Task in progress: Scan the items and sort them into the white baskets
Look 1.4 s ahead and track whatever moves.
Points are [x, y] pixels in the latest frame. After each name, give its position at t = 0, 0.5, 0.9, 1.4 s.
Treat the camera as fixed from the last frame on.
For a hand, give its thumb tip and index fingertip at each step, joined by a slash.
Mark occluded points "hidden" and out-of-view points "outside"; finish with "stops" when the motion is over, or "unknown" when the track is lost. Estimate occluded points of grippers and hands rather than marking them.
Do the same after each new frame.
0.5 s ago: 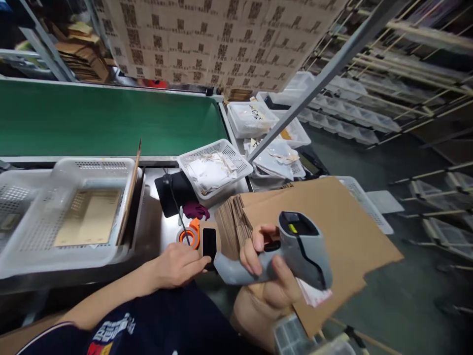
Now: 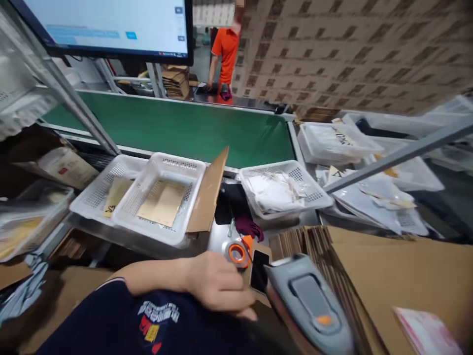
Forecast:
gray handheld barcode scanner: [245, 265] [175, 244] [174, 238] [165, 227]
tan wrapped notebook: [163, 201] [166, 198] [169, 195] [145, 159]

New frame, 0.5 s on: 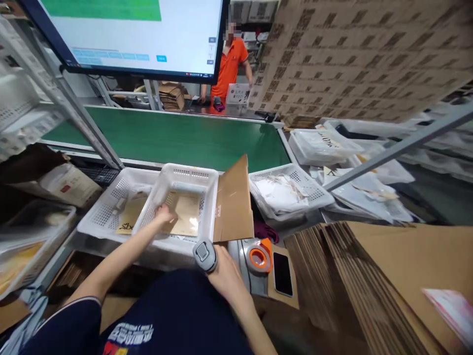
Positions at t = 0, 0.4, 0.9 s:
gray handheld barcode scanner: [205, 256] [201, 250] [191, 239]
tan wrapped notebook: [183, 209] [186, 206] [169, 172]
right hand: [211, 268]/[207, 257] [200, 259]/[203, 248] [191, 253]/[192, 243]

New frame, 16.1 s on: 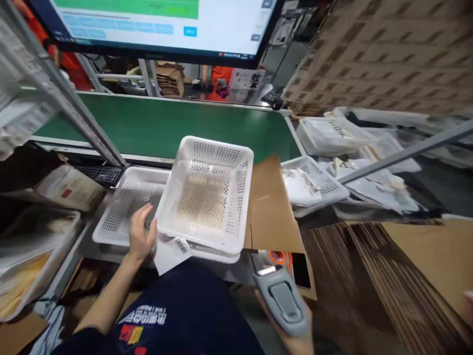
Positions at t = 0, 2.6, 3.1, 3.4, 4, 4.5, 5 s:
gray handheld barcode scanner: hidden hidden [208, 245] [218, 255] [221, 245] [222, 228] [228, 244]
white perforated plastic basket: [206, 195] [198, 205] stops
small clear packet with white label: hidden [145, 192] [193, 201] [203, 225] stops
silvery plastic packet: hidden [155, 208] [154, 212] [154, 214] [168, 195] [194, 212] [199, 215]
left hand: [155, 221]/[156, 210] [144, 186]/[141, 186] [175, 187]/[173, 178] [156, 202]/[151, 196] [158, 194]/[156, 198] [190, 212]/[191, 218] unknown

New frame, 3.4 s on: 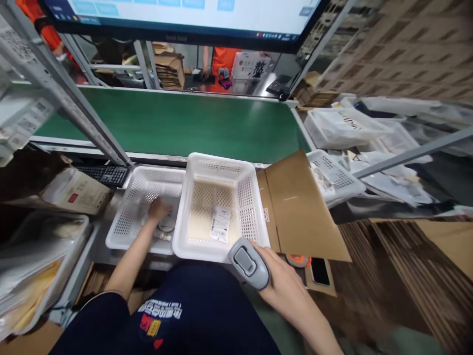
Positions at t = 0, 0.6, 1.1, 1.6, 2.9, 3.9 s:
gray handheld barcode scanner: [249, 263] [258, 256] [257, 237] [263, 253] [246, 231] [259, 249]
silvery plastic packet: [167, 217] [186, 199] [217, 216] [221, 219] stops
silvery plastic packet: hidden hidden hidden hidden [210, 205] [208, 221]
left hand: [168, 204]/[162, 198] [176, 198]/[174, 202] [212, 217]/[214, 223] unknown
right hand: [260, 274]/[244, 242] [261, 265]/[246, 233] [262, 250]/[253, 219] [265, 264]/[256, 238] [256, 243]/[245, 223] [262, 259]/[253, 228]

